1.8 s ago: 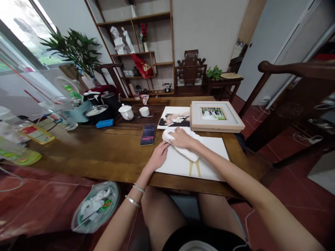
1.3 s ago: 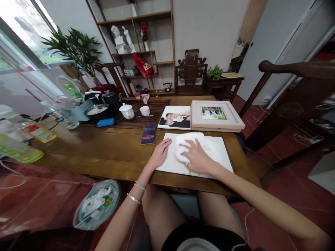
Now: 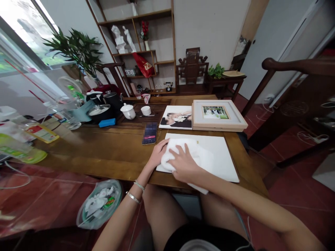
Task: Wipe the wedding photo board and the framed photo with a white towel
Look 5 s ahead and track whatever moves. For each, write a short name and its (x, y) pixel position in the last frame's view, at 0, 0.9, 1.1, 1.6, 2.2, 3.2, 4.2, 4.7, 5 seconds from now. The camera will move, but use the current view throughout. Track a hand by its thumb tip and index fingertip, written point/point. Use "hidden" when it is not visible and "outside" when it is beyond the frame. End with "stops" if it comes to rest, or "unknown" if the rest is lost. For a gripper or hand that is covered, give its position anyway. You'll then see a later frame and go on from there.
white towel: (183, 159) (186, 170) (199, 150) (196, 171) (190, 144) (219, 148) (222, 146) (227, 166) (219, 148)
right hand: (174, 172)/(169, 164) (180, 184)/(172, 178) (192, 159)/(188, 153) (193, 188)/(184, 180) (181, 148)/(177, 144) (214, 155)/(212, 154) (216, 148)/(210, 144) (223, 175)/(221, 174) (213, 157)/(207, 154)

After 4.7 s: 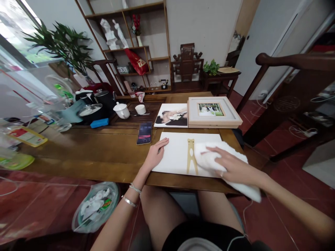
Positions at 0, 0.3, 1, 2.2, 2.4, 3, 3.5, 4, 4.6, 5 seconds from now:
white towel: (222, 164) (215, 146) (212, 144) (192, 154) (189, 141) (188, 142) (190, 158) (175, 140) (226, 156) (197, 141)
right hand: (218, 173)/(217, 172) (209, 154)/(203, 152) (197, 144)/(197, 143) (188, 165)/(179, 160) (183, 150)/(175, 145) (178, 150)/(173, 143) (180, 162)/(177, 159) (163, 135)/(166, 136) (215, 152)/(212, 153) (183, 135)/(185, 139)

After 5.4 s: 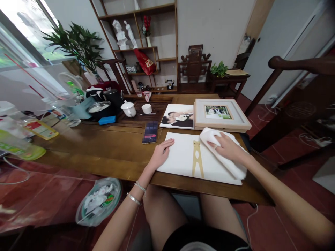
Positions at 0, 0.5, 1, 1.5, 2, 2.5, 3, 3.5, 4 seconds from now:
white towel: (222, 148) (226, 159) (239, 188) (216, 147) (209, 156) (200, 169) (195, 145) (193, 152) (191, 178)
right hand: (210, 145)/(209, 145) (223, 169)/(222, 170) (241, 199)/(232, 202) (204, 151)/(201, 149) (201, 166)/(197, 165) (195, 189)/(187, 183) (183, 154)/(179, 149) (181, 166)/(177, 158) (177, 199)/(174, 188)

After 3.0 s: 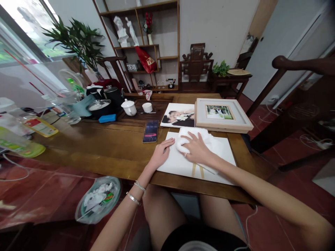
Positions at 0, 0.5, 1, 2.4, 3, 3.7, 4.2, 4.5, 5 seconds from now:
white towel: (195, 145) (194, 152) (191, 179) (182, 138) (229, 149) (203, 142) (218, 145) (228, 147) (239, 189)
right hand: (184, 154)/(180, 148) (181, 166)/(177, 158) (177, 200)/(174, 188) (174, 135)/(172, 134) (221, 140)/(218, 141) (195, 140)/(193, 140) unknown

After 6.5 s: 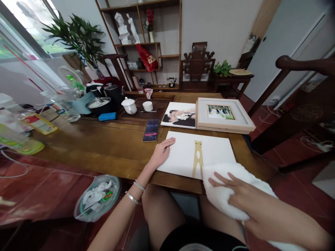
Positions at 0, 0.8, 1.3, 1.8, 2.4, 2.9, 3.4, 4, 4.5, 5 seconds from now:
white towel: (241, 195) (232, 179) (213, 155) (219, 176) (222, 186) (214, 147) (207, 155) (198, 146) (191, 140) (202, 142)
right hand: (245, 213)/(233, 214) (225, 185)/(218, 183) (202, 152)/(199, 152) (211, 187)/(205, 184) (215, 198)/(210, 199) (206, 150)/(200, 148) (199, 163)/(192, 159) unknown

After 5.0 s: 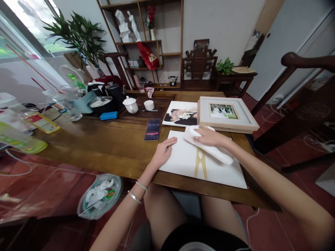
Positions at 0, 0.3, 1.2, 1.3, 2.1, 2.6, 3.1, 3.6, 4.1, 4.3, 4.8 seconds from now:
white towel: (205, 142) (203, 143) (192, 172) (192, 174) (205, 160) (209, 184) (211, 153) (218, 166) (240, 184) (241, 187) (230, 162)
right hand: (195, 137)/(193, 138) (194, 150)/(189, 146) (182, 188)/(175, 176) (179, 191)/(174, 178) (194, 168)/(190, 160) (201, 206)/(194, 192) (202, 164)/(197, 160) (211, 174)/(210, 171) (248, 200)/(232, 198) (243, 196)/(228, 191) (223, 174)/(215, 168)

